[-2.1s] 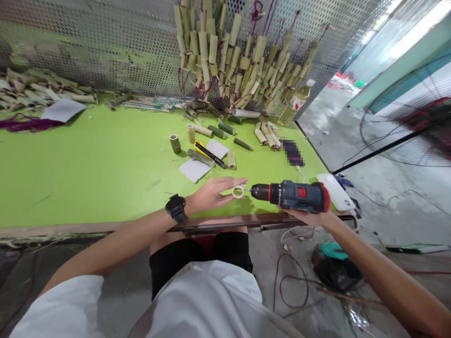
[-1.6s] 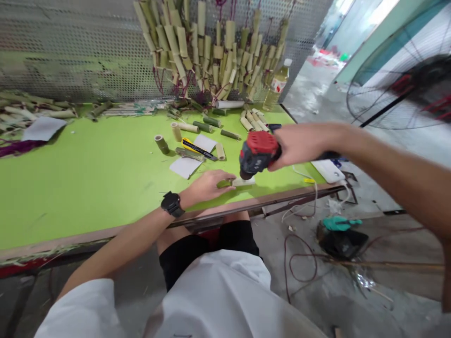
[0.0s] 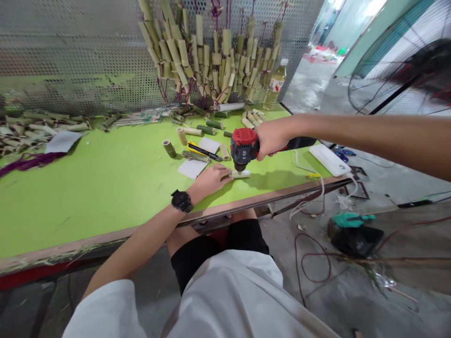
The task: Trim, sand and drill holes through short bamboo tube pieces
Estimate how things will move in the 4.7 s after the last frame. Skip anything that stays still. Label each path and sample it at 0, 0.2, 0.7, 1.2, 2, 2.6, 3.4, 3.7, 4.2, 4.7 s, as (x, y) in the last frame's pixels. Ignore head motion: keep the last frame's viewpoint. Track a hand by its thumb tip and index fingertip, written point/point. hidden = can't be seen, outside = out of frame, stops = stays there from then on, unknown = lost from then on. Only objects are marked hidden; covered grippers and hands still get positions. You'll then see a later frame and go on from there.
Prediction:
red and dark blue cordless drill: (245, 146) (245, 147) (249, 146) (256, 146) (268, 146) stops
short pale bamboo tube: (240, 175) (240, 174) (241, 174) (235, 161) (223, 137) (224, 139) (224, 139) (224, 139) (220, 138) (207, 139)
left hand: (233, 177)/(232, 176) (233, 177)/(232, 176) (232, 176)/(232, 173) (231, 165)/(228, 154) (231, 144)/(220, 149) (235, 144)/(224, 153) (232, 143)/(228, 154) (231, 143)/(227, 154) (227, 144)/(223, 155) (211, 144)/(210, 148)

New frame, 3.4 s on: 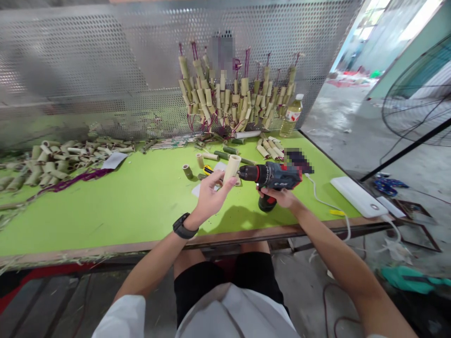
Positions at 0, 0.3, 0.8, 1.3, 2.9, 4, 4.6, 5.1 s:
short pale bamboo tube: (231, 171) (231, 171) (228, 170) (217, 170) (214, 166) (216, 165) (216, 163) (217, 166)
left hand: (237, 177)/(235, 184) (236, 176)/(234, 184) (232, 177)/(231, 184) (218, 175)/(219, 177) (219, 172)/(221, 161) (218, 169)/(222, 161) (223, 171)/(222, 162) (222, 168)/(224, 163)

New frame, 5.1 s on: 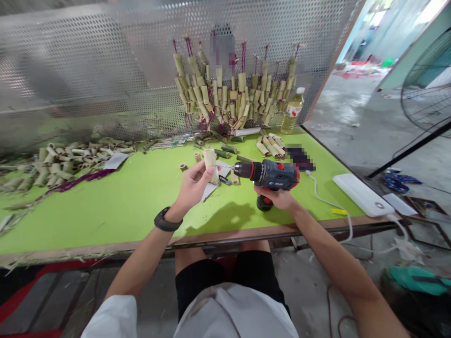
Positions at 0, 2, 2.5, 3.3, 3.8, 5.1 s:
short pale bamboo tube: (211, 165) (212, 165) (219, 163) (221, 165) (225, 167) (226, 168)
left hand: (214, 168)/(219, 162) (214, 168)/(214, 159) (225, 172)/(221, 158) (224, 172)/(224, 158) (231, 176)/(224, 156) (225, 181)/(218, 169)

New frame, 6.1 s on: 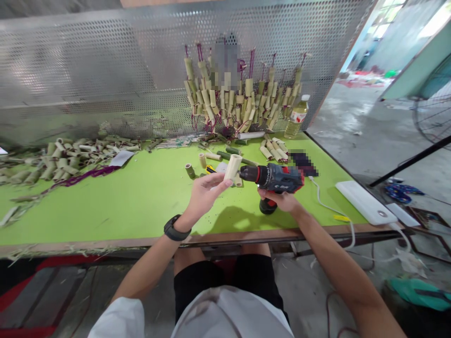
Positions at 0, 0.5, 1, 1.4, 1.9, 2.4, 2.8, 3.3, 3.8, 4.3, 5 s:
red and dark blue cordless drill: (280, 179) (279, 179) (279, 179) (279, 178) (270, 176) (272, 180) (268, 180) (278, 181) (263, 183) (259, 181) (232, 179)
short pale bamboo tube: (233, 170) (232, 170) (232, 170) (232, 170) (224, 170) (225, 172) (219, 173) (181, 171) (195, 186) (165, 186) (153, 178)
left hand: (232, 181)/(229, 175) (232, 181)/(233, 175) (233, 180)/(236, 177) (233, 180)/(233, 173) (229, 181)/(227, 185) (227, 183)/(226, 187) (221, 185)/(221, 188) (188, 180)/(191, 178) (196, 192)/(190, 190) (214, 200)/(210, 192) (154, 178)/(145, 170)
right hand: (257, 192)/(263, 197) (258, 192)/(263, 197) (258, 191)/(263, 196) (257, 192)/(262, 195) (253, 191)/(261, 196) (253, 193)/(259, 195) (252, 194)/(258, 195) (258, 189)/(263, 196) (247, 192)/(254, 191) (239, 183)/(245, 186) (218, 185)/(224, 188)

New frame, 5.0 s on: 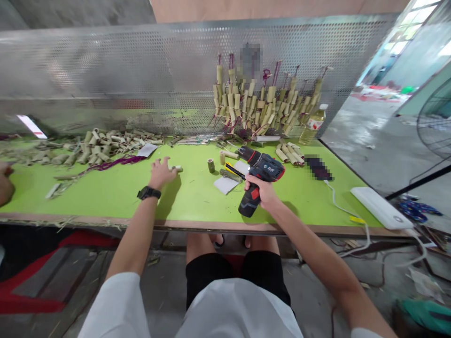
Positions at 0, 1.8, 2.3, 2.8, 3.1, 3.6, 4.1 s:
red and dark blue cordless drill: (263, 170) (135, 173) (140, 165) (137, 171) stops
short pale bamboo tube: (175, 170) (212, 174) (212, 174) (213, 174) (213, 174) (227, 155) (237, 164)
yellow and black utility knife: (235, 172) (235, 172) (235, 172) (243, 171) (241, 171) (242, 172) (247, 169)
left hand: (178, 170)/(170, 162) (135, 175)/(126, 187) (155, 166)/(150, 172) (207, 171)/(204, 176) (212, 176)/(208, 181) (226, 158)/(225, 160) (236, 166)/(236, 162)
right hand: (244, 177)/(248, 181) (249, 172)/(247, 175) (247, 169)/(246, 171) (241, 177)/(243, 176) (242, 178)/(242, 178) (245, 177)/(245, 177) (248, 171)/(247, 170)

